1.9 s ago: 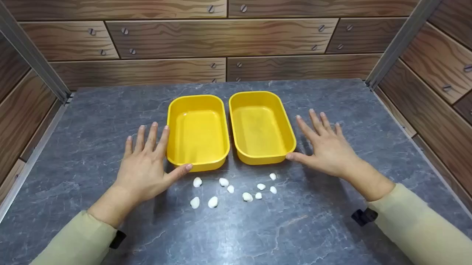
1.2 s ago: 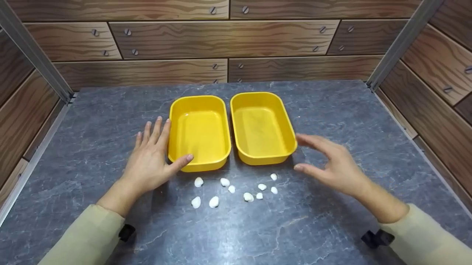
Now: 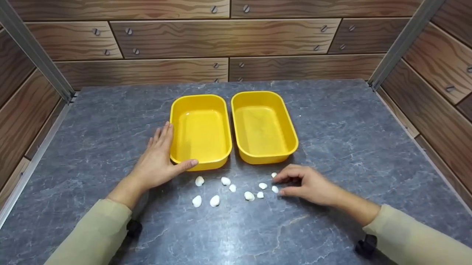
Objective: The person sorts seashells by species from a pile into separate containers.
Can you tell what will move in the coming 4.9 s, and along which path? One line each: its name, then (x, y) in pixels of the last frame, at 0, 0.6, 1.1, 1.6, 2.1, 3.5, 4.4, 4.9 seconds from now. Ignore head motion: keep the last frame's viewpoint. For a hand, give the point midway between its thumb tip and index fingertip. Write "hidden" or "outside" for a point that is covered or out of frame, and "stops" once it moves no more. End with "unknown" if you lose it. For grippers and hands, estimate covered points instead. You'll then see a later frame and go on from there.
small white seashell: (275, 189) (275, 189) (275, 190) (277, 189) (278, 190) (273, 182) (222, 120) (205, 118)
right hand: (281, 188) (280, 191) (280, 192) (281, 192) (282, 193) (278, 183) (229, 124) (213, 122)

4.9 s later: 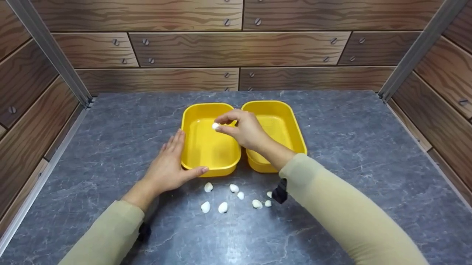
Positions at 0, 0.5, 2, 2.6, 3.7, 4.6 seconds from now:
small white seashell: (215, 126) (211, 129) (206, 138) stops
right hand: (223, 129) (219, 132) (282, 157) (295, 185) (288, 188) (289, 191)

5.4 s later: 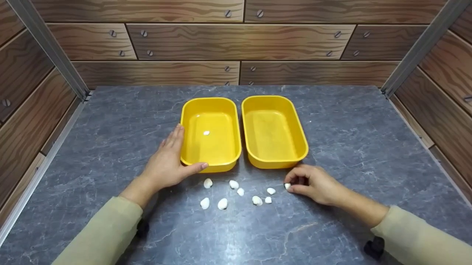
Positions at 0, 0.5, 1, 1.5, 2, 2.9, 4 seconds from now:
small white seashell: (288, 186) (289, 187) (290, 188) (291, 194) (289, 193) (279, 182) (220, 128)
right hand: (291, 189) (293, 189) (294, 191) (296, 195) (293, 195) (286, 187) (228, 134)

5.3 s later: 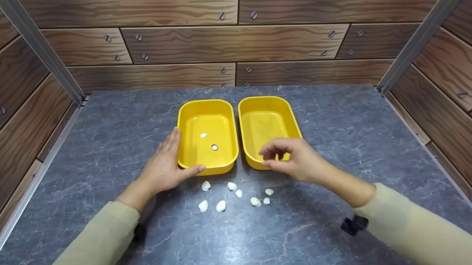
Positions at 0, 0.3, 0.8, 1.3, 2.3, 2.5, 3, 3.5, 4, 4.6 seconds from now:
small white seashell: (269, 191) (269, 191) (269, 191) (270, 191) (270, 192) (269, 192) (269, 191) (269, 191) (272, 193) (256, 171)
right hand: (268, 164) (276, 182) (277, 195) (276, 196) (274, 194) (274, 193) (274, 192) (274, 192) (274, 190) (260, 170)

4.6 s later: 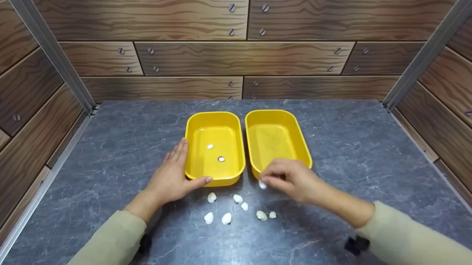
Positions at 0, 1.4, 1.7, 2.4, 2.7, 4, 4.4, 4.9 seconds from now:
small white seashell: (263, 184) (216, 139) (219, 145) stops
right hand: (267, 183) (223, 133) (225, 131) (250, 151) (267, 174) (278, 217) stops

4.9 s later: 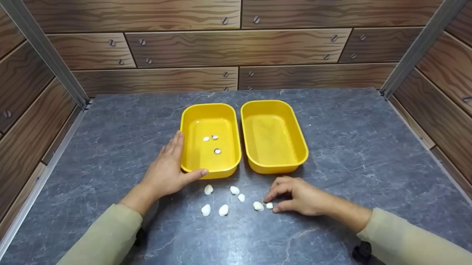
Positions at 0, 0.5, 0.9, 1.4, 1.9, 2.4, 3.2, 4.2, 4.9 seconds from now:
small white seashell: (269, 205) (269, 206) (269, 206) (269, 206) (269, 204) (269, 202) (268, 199) (269, 197) (243, 156)
right hand: (274, 208) (274, 207) (274, 208) (275, 208) (274, 206) (274, 202) (273, 200) (273, 197) (248, 158)

